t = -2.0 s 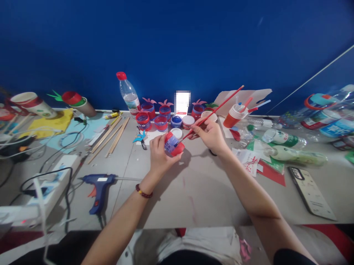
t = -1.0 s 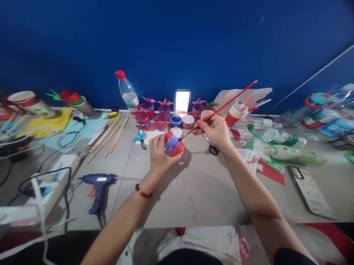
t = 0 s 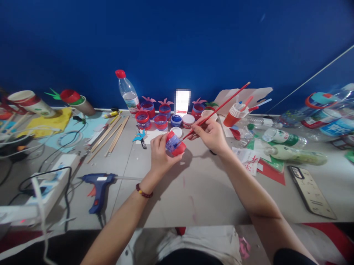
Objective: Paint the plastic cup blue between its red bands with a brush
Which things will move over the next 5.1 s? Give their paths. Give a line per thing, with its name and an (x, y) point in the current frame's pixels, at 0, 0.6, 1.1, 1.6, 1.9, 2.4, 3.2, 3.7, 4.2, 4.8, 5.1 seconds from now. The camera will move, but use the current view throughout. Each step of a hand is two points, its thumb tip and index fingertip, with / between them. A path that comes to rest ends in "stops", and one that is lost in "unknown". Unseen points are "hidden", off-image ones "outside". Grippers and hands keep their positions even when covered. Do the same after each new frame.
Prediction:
long red paintbrush: (213, 113) (219, 110) (212, 114) (223, 109) (213, 114) (219, 111) (217, 112) (225, 108) (219, 111) (228, 107) (217, 113)
right hand: (192, 125)/(196, 126) (196, 121)/(200, 124) (187, 129)/(192, 131) (198, 121)/(202, 122) (190, 126)/(194, 129) (198, 119)/(202, 120) (193, 124)/(198, 126) (200, 118)/(205, 120) (193, 124)/(198, 128) (201, 118)/(206, 119) (193, 123)/(197, 126)

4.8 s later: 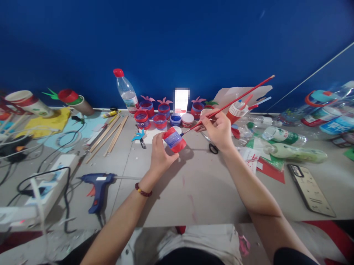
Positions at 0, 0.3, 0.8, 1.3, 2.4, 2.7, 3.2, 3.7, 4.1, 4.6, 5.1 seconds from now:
long red paintbrush: (226, 106) (216, 111) (228, 107) (216, 114) (213, 115) (213, 120) (228, 111) (219, 112) (223, 108) (222, 110) (228, 107)
right hand: (200, 116)/(205, 118) (192, 122)/(196, 125) (199, 116)/(205, 118) (186, 131)/(188, 133) (184, 133)/(186, 135) (183, 137)/(183, 140) (195, 125)/(196, 129) (189, 126)/(193, 130) (196, 121)/(199, 123) (195, 122)/(198, 124) (198, 119)/(202, 122)

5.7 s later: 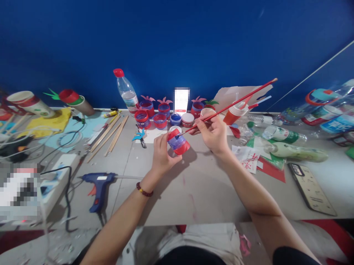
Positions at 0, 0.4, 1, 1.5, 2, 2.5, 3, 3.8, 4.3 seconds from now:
long red paintbrush: (225, 109) (231, 105) (213, 113) (218, 110) (214, 112) (219, 108) (209, 114) (211, 113) (214, 112)
right hand: (196, 120)/(200, 123) (201, 116)/(206, 118) (197, 117)/(200, 115) (202, 113)/(206, 112) (199, 116)/(202, 116) (202, 113)/(205, 113) (198, 114)/(201, 117) stops

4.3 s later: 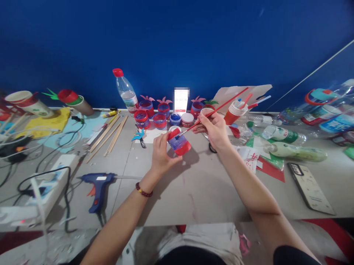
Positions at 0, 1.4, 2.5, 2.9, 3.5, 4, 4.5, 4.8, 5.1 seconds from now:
long red paintbrush: (213, 112) (214, 112) (224, 107) (221, 108) (227, 105) (221, 107) (225, 105) (219, 109) (224, 106)
right hand: (199, 113)/(202, 117) (201, 112)/(204, 116) (207, 109)/(210, 113) (200, 114)/(203, 117) (206, 109)/(210, 113) (198, 116)/(203, 118) (204, 111)/(209, 114) (198, 116)/(202, 118) (198, 116)/(203, 118)

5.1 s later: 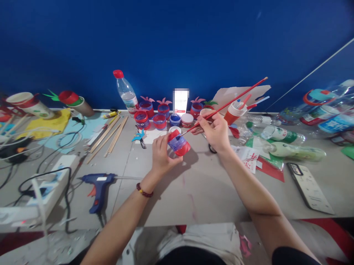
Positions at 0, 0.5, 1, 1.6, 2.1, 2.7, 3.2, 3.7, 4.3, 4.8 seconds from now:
red and blue painted plastic cup: (179, 144) (178, 141) (178, 138) (180, 141) (182, 143) (193, 136) (187, 136) stops
long red paintbrush: (222, 107) (233, 107) (202, 127) (196, 131) (200, 130) (231, 93) (205, 91) (192, 100) (191, 98) (192, 96)
left hand: (179, 153)/(172, 134) (180, 151)/(169, 132) (180, 153)/(168, 131) (183, 157)/(171, 130) (184, 158)/(171, 133) (199, 148)/(186, 128) (191, 146)/(179, 127) stops
right hand: (197, 117)/(202, 119) (205, 111)/(207, 115) (189, 144)/(185, 120) (189, 154)/(180, 123) (191, 153)/(183, 121) (209, 93)/(203, 98) (189, 98)/(189, 100) (183, 106)/(180, 110) stops

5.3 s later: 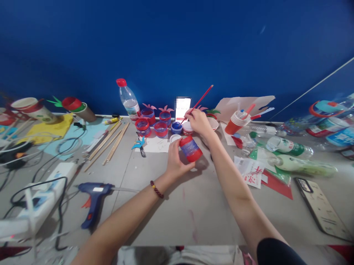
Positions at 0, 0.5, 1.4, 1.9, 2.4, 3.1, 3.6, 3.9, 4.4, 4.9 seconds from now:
long red paintbrush: (197, 105) (223, 101) (215, 119) (227, 116) (224, 115) (220, 117) (227, 114) (225, 116) (225, 115) (232, 113)
right hand: (187, 115)/(184, 118) (209, 100)/(210, 108) (202, 120)/(205, 125) (210, 118)/(212, 123) (201, 123)/(205, 127) (202, 123)/(204, 127) (206, 120)/(210, 125) (205, 122)/(207, 126) (205, 121)/(208, 127) (210, 120)/(212, 126)

